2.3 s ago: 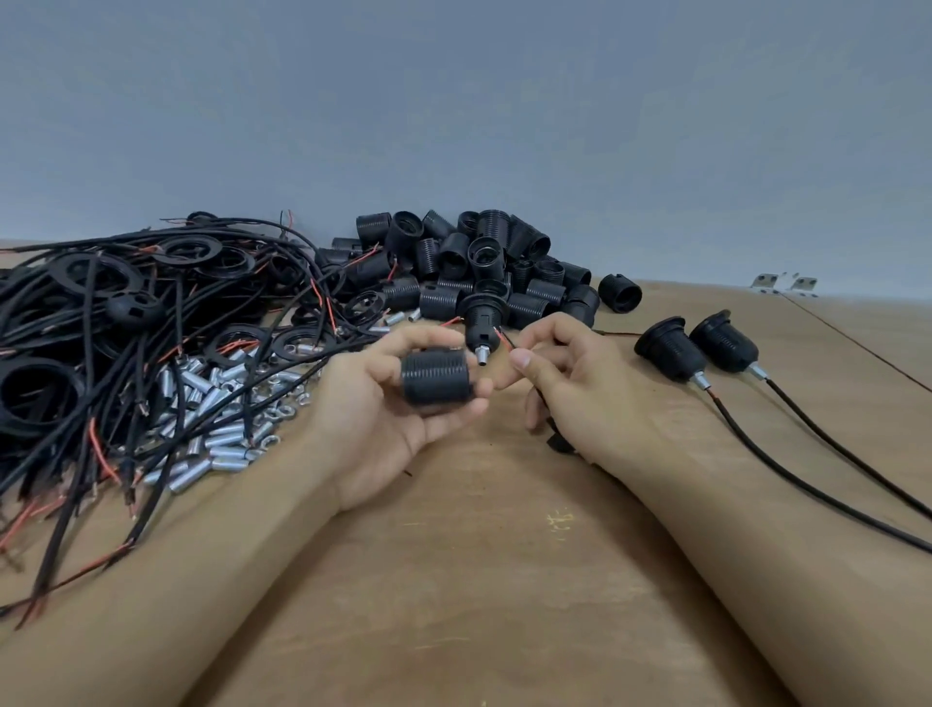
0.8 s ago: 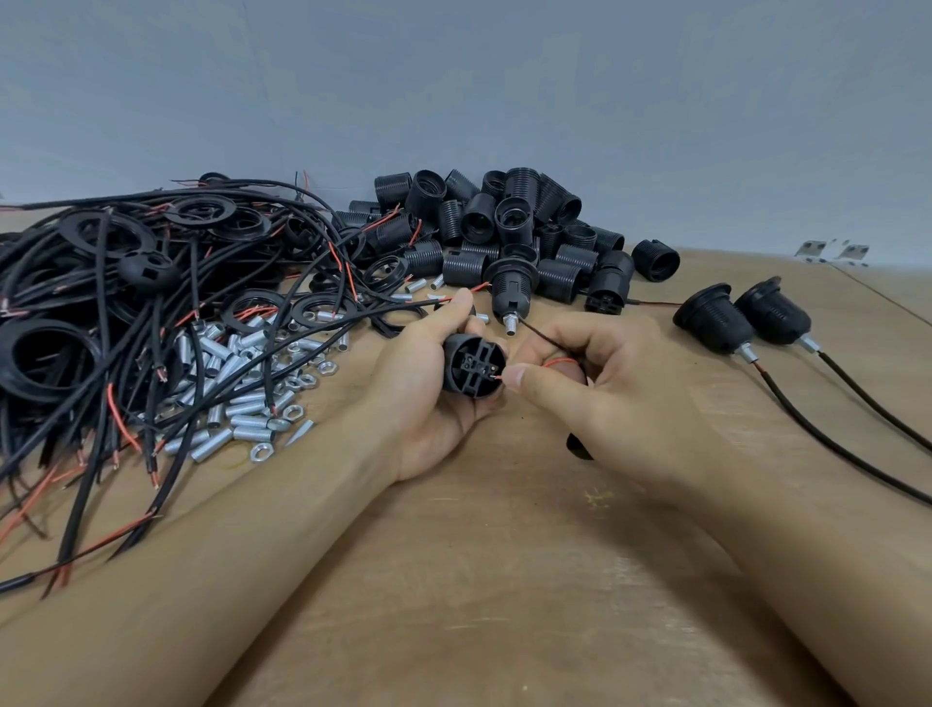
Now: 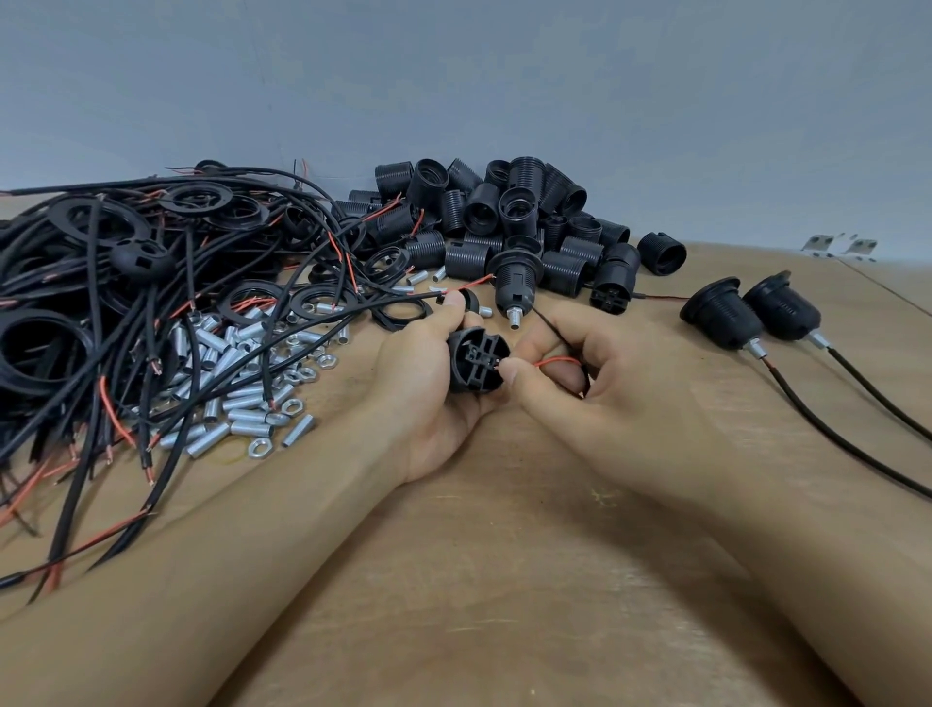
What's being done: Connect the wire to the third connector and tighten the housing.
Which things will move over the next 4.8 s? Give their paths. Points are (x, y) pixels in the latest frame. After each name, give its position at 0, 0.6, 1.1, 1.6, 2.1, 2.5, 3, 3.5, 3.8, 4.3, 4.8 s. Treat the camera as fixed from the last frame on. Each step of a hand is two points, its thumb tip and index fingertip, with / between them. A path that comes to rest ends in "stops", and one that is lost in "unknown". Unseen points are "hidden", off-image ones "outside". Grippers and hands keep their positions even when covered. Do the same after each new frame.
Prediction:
black threaded socket body: (478, 360) (474, 359) (485, 364) (482, 363) (479, 358) (481, 355) (474, 354) (476, 354) (478, 354) (481, 361) (479, 340)
black socket cap with metal stem: (580, 450) (575, 455) (574, 461) (570, 468) (585, 460) (567, 433) hidden hidden hidden hidden (597, 415)
black cable with red and black leads: (584, 379) (588, 369) (578, 366) (571, 381) (567, 370) (529, 353) hidden hidden hidden hidden (568, 365)
left hand: (462, 295)/(477, 332) (459, 297)/(474, 330) (469, 294)/(484, 338) (453, 289)/(473, 332) (461, 285)/(478, 327) (466, 289)/(488, 306) (461, 296)/(484, 314) (452, 290)/(479, 322) (447, 288)/(475, 322) (448, 287)/(472, 332) (466, 266)/(484, 312)
right hand: (502, 364)/(520, 381) (509, 359)/(537, 385) (511, 368)/(537, 387) (501, 364)/(525, 389) (498, 351)/(515, 380) (532, 309)/(507, 312) (520, 328)/(510, 333) (519, 323)/(510, 328) (521, 332)/(511, 339) (537, 334)/(505, 377) (595, 254)/(572, 257)

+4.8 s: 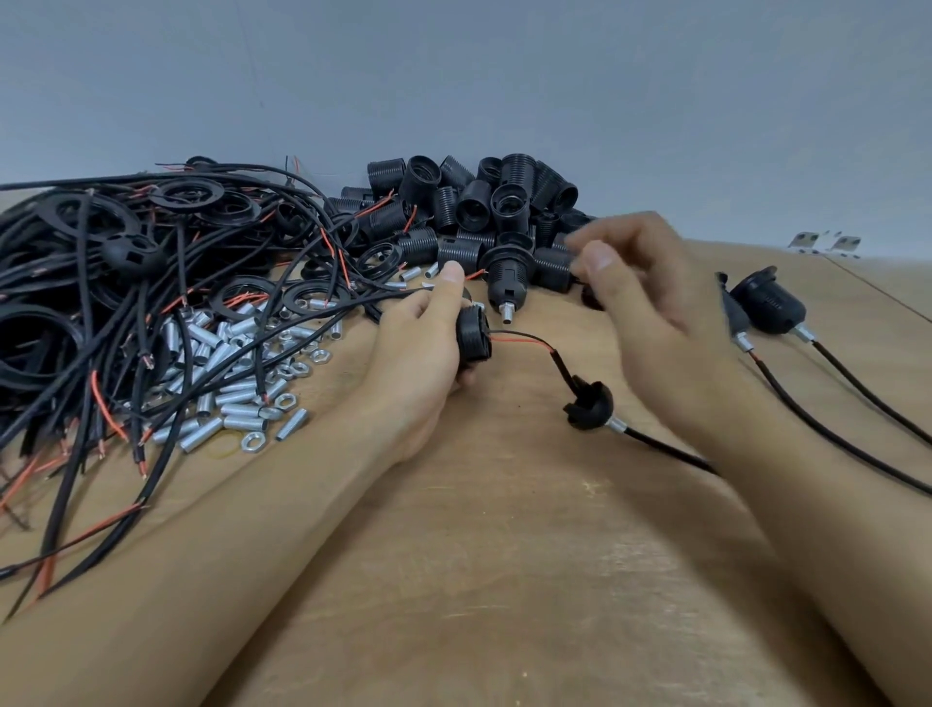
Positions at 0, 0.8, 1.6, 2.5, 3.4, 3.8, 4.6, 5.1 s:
black threaded socket body: (472, 334) (484, 348) (496, 342) (506, 366) (477, 342) (488, 333) (503, 322) (505, 320)
black socket cap with metal stem: (588, 407) (544, 358) (552, 340) (535, 366) (521, 352) (531, 341) (543, 333) (545, 331)
black cable with red and black leads: (559, 359) (591, 355) (630, 390) (839, 426) (830, 431) (853, 440) (867, 454) (858, 444)
black plastic shade ring: (387, 308) (387, 308) (387, 308) (387, 308) (413, 322) (423, 328) (442, 285) (449, 285)
left hand: (459, 260)/(477, 307) (480, 264)/(488, 329) (537, 297)/(520, 333) (463, 284)/(485, 337) (415, 319)/(419, 314) (454, 335)/(447, 304) (420, 246)/(434, 231) (428, 253)/(436, 239)
right hand: (585, 248)/(562, 250) (530, 390)/(496, 313) (545, 360)/(524, 344) (514, 401)/(504, 362) (501, 373)/(498, 339) (512, 362)/(505, 331) (514, 345)/(520, 322) (519, 343)/(522, 321)

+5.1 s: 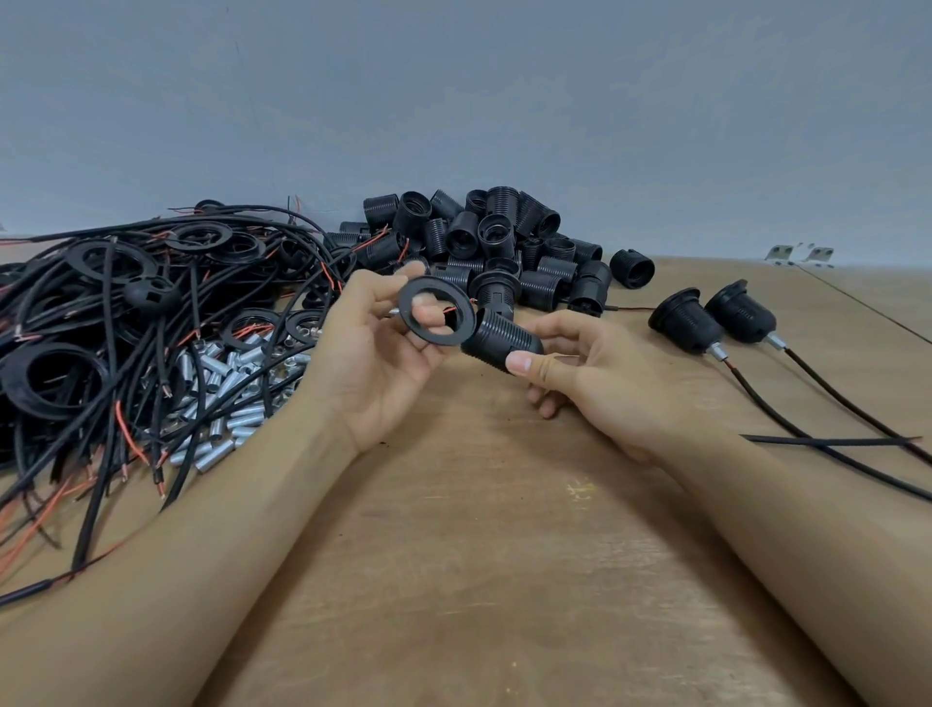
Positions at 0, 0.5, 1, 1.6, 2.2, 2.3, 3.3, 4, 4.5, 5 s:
black threaded socket body: (491, 340) (492, 335) (485, 347) (481, 348) (455, 360) (459, 365) (499, 320) (506, 336) stops
black socket cap with metal stem: (529, 348) (529, 343) (522, 354) (522, 349) (502, 363) (504, 365) (539, 329) (542, 339) stops
black cable with red and black leads: (813, 440) (811, 442) (792, 436) (791, 455) (771, 438) (765, 423) (844, 483) (903, 535) (865, 521) (880, 529)
black plastic shade ring: (437, 311) (432, 317) (440, 322) (455, 359) (429, 362) (440, 373) (480, 342) hidden hidden hidden
left hand: (417, 282)/(424, 269) (413, 289)/(421, 277) (417, 301)/(427, 288) (443, 350)/(488, 322) (436, 297)/(457, 346) (420, 278)/(462, 344) (369, 250)/(435, 279) unknown
right hand: (504, 361)/(508, 340) (509, 355)/(506, 331) (501, 363)/(502, 343) (497, 378)/(503, 326) (496, 380)/(482, 337) (503, 377)/(482, 337) (508, 347)/(523, 303) (514, 354)/(533, 327) (508, 355)/(525, 322) (510, 358)/(525, 324)

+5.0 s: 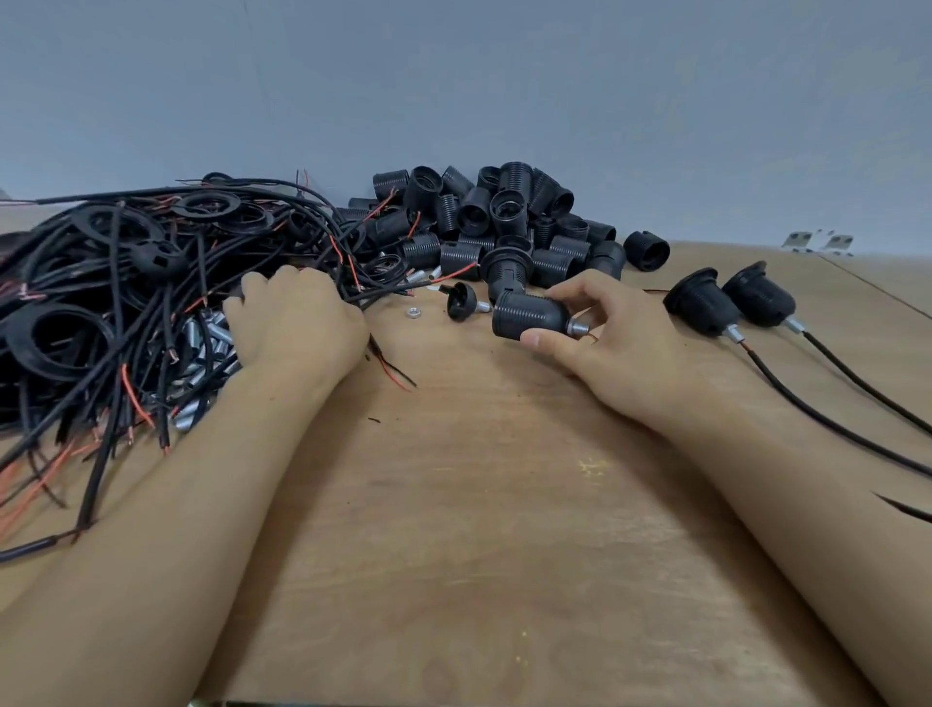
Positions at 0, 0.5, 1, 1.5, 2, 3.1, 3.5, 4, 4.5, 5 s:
black threaded socket body: (517, 316) (514, 316) (513, 318) (511, 316) (505, 310) (487, 311) (487, 311) (507, 297) (510, 302) (522, 298)
black socket cap with metal stem: (553, 319) (550, 319) (549, 322) (549, 321) (544, 315) (526, 323) (533, 314) (545, 312) (546, 315) (556, 312)
black cable with red and black leads: (906, 509) (905, 504) (910, 502) (896, 492) (874, 483) (595, 400) (612, 406) (632, 413) (641, 418) (647, 415)
black plastic shade ring: (318, 290) (317, 283) (315, 275) (307, 266) (349, 225) (433, 292) (460, 314) (484, 292) (489, 298) (501, 293)
left hand: (330, 301)/(315, 316) (351, 294)/(301, 297) (339, 288)/(305, 273) (334, 273)/(283, 242) (402, 196)/(343, 170) (455, 248)/(501, 255) (465, 251)/(522, 269) (414, 225)/(468, 234) (451, 233)/(487, 243) (470, 253)/(512, 259)
right hand: (522, 333)/(539, 299) (522, 338)/(536, 304) (519, 339)/(533, 304) (520, 340)/(532, 306) (515, 330)/(527, 294) (523, 311)/(500, 315) (504, 309)/(514, 313) (536, 284)/(528, 297) (534, 296)/(526, 301) (547, 286)/(537, 295)

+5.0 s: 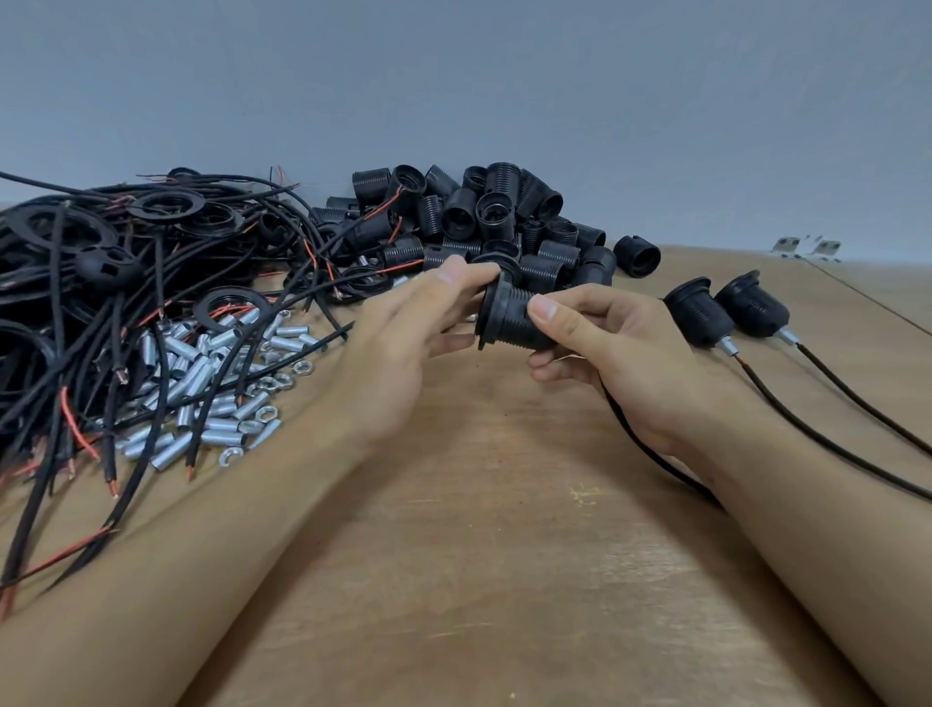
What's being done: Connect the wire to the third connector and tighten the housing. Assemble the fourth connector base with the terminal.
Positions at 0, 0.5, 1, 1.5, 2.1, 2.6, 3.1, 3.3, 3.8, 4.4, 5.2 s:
black threaded socket body: (510, 315) (638, 305) (639, 294) stops
black socket cap with metal stem: (546, 328) (663, 315) hidden hidden hidden hidden hidden hidden hidden hidden hidden
black cable with red and black leads: (648, 452) (878, 473) (794, 425) stops
black plastic shade ring: (488, 311) (626, 299) (633, 288) stops
small silver nut: (394, 322) (394, 322) (394, 322) (394, 322) (342, 304) (292, 286) hidden hidden hidden hidden hidden
left hand: (454, 266)/(499, 270) (432, 308)/(438, 305) (312, 302)/(300, 296) (255, 286)/(259, 284) (382, 328)/(395, 310) (297, 277)/(322, 256) (330, 328)/(336, 341) (334, 338)/(339, 334) (300, 329)/(328, 323) (322, 330)/(329, 335) (319, 341)/(333, 338)
right hand: (537, 302)/(526, 309) (630, 306)/(648, 273) (548, 324)/(542, 311) (549, 323)/(542, 318) (541, 327)/(533, 331) (540, 329)/(531, 332) (540, 331)/(533, 336) stops

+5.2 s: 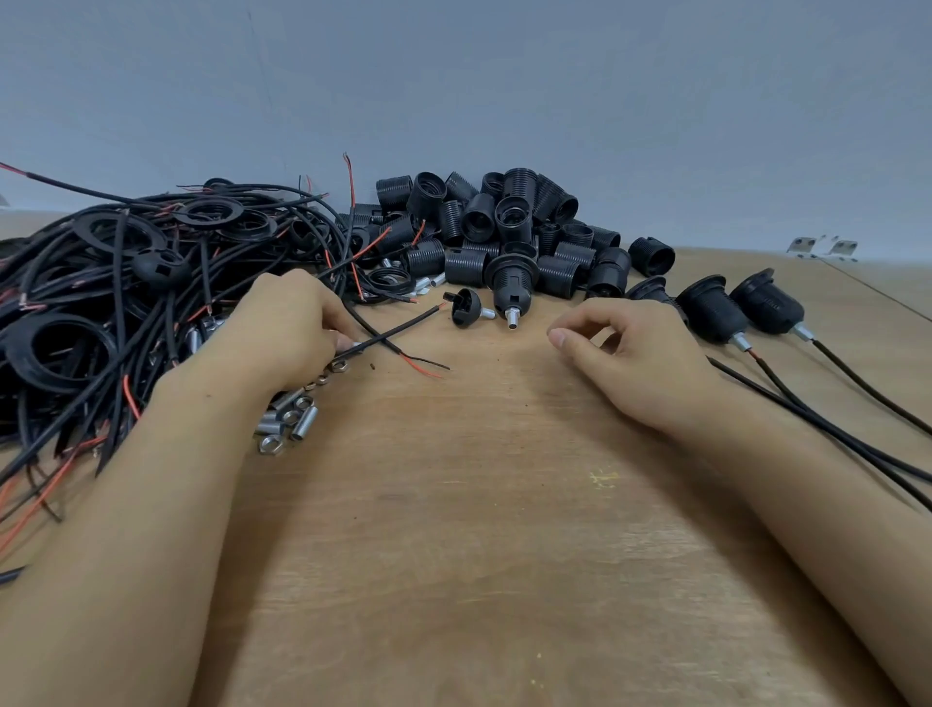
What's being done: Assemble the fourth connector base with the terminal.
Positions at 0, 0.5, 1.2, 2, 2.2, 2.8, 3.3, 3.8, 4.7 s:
small silver nut: hidden hidden (517, 323) (517, 326) (522, 319) (533, 311) (541, 312) (548, 318) (555, 323)
short silver threaded tube: hidden hidden (527, 323) (523, 326) (529, 319) (541, 312) (540, 312) (545, 320) (551, 324)
left hand: (349, 337)/(361, 335) (505, 326)/(517, 320) (509, 326)/(515, 312) (507, 333)/(520, 318) (514, 334)/(521, 305) (481, 334)/(511, 269) (486, 333)/(517, 275) (488, 330)/(520, 278) (407, 325)/(413, 288)
right hand: (557, 331)/(552, 338) (532, 327)/(514, 329) (535, 327)/(535, 318) (531, 324)/(526, 323) (539, 307)/(538, 325) (552, 296)/(547, 320) (553, 293)/(548, 319) (557, 293)/(554, 328) (562, 311)/(557, 319)

